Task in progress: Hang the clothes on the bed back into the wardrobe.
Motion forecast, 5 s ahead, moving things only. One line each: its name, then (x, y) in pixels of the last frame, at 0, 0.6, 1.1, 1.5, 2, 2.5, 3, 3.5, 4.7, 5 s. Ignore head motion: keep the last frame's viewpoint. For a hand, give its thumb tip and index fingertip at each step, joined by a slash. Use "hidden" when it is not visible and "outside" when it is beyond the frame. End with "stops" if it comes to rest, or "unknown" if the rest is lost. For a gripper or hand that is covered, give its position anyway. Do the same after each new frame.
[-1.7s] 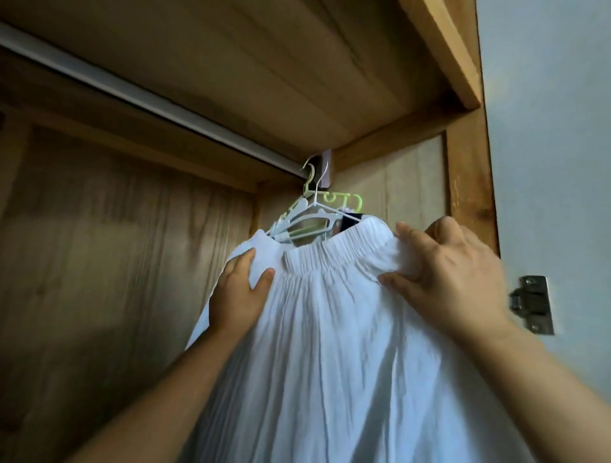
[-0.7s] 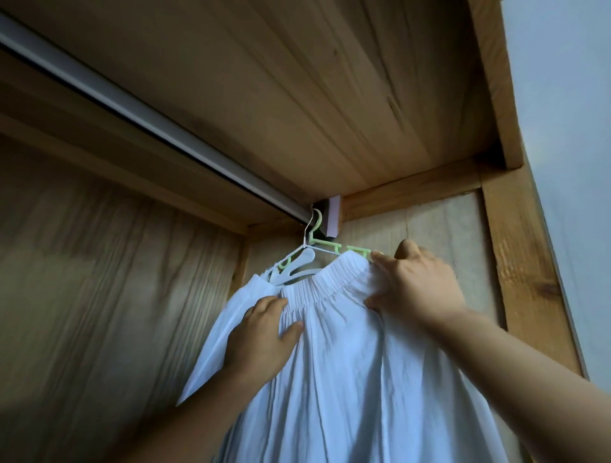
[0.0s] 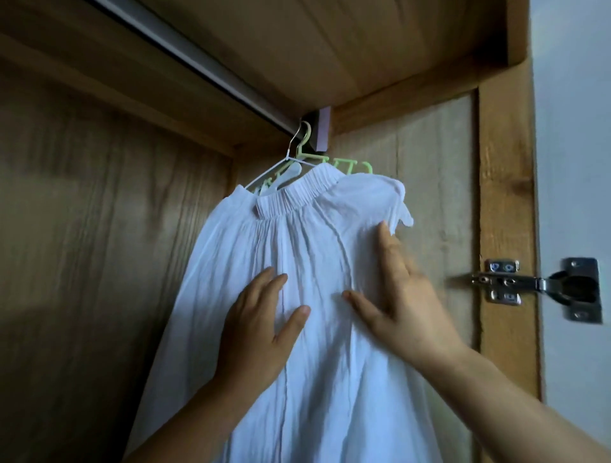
left hand: (304, 307)/(287, 276) (290, 384)/(276, 345) unknown
right hand: (341, 290)/(375, 221) (382, 400)/(399, 318) unknown

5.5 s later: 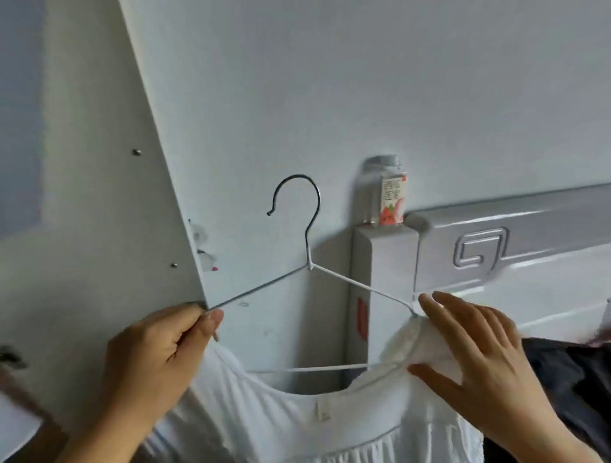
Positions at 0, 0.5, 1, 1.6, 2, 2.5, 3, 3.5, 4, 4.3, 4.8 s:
white gathered blouse on wire hanger: (325, 434) (152, 428) outside outside outside outside outside outside outside hidden hidden
left hand: (215, 313)/(188, 335) outside unknown
right hand: (411, 361)/(420, 294) (250, 295)/(235, 234) outside unknown

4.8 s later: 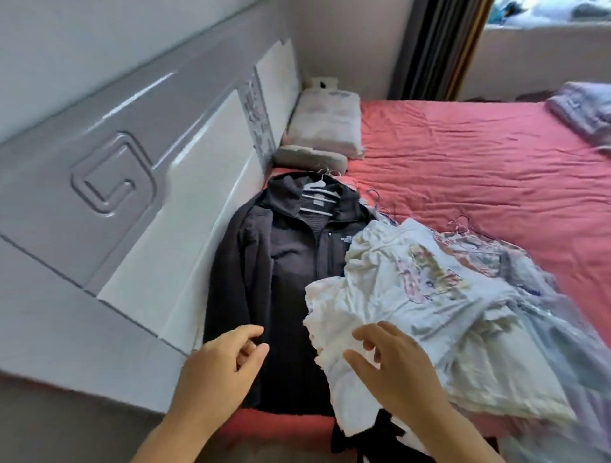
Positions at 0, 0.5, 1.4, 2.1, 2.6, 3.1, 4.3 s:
pink-collared T-shirt on wire hanger: (406, 291) (406, 291) (404, 285) (448, 267) (392, 270) outside hidden
left hand: (269, 348)/(271, 330) (405, 270)/(402, 265) (473, 258)/(467, 256) (459, 208)/(437, 194) (341, 167)/(314, 189) unknown
right hand: (344, 345)/(347, 327) (458, 296)/(463, 289) (487, 278)/(499, 270) (517, 238)/(515, 218) (461, 211)/(449, 172) (179, 346)/(150, 230) unknown

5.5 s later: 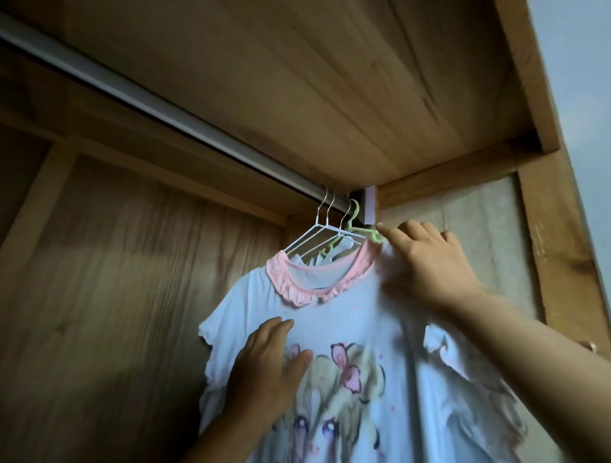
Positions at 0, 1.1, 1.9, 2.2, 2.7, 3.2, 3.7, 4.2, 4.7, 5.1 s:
pink-collared T-shirt on wire hanger: (339, 377) (404, 303) stops

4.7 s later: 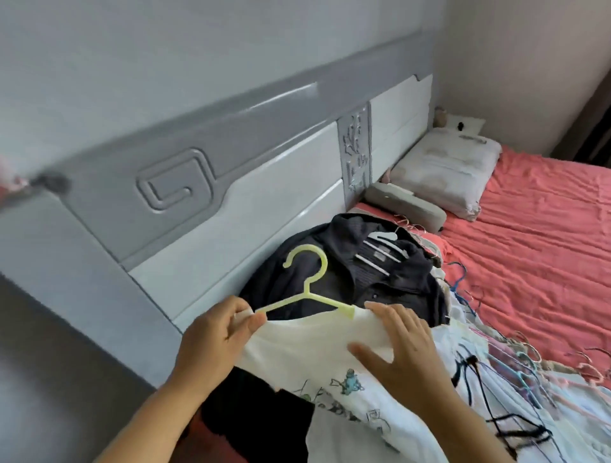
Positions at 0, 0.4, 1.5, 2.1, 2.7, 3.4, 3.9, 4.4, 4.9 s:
white cartoon T-shirt on green hanger: (339, 396) outside hidden hidden hidden hidden hidden hidden hidden
left hand: (265, 321)/(250, 325) outside unknown
right hand: (350, 339)/(363, 308) (35, 391)/(52, 380) unknown

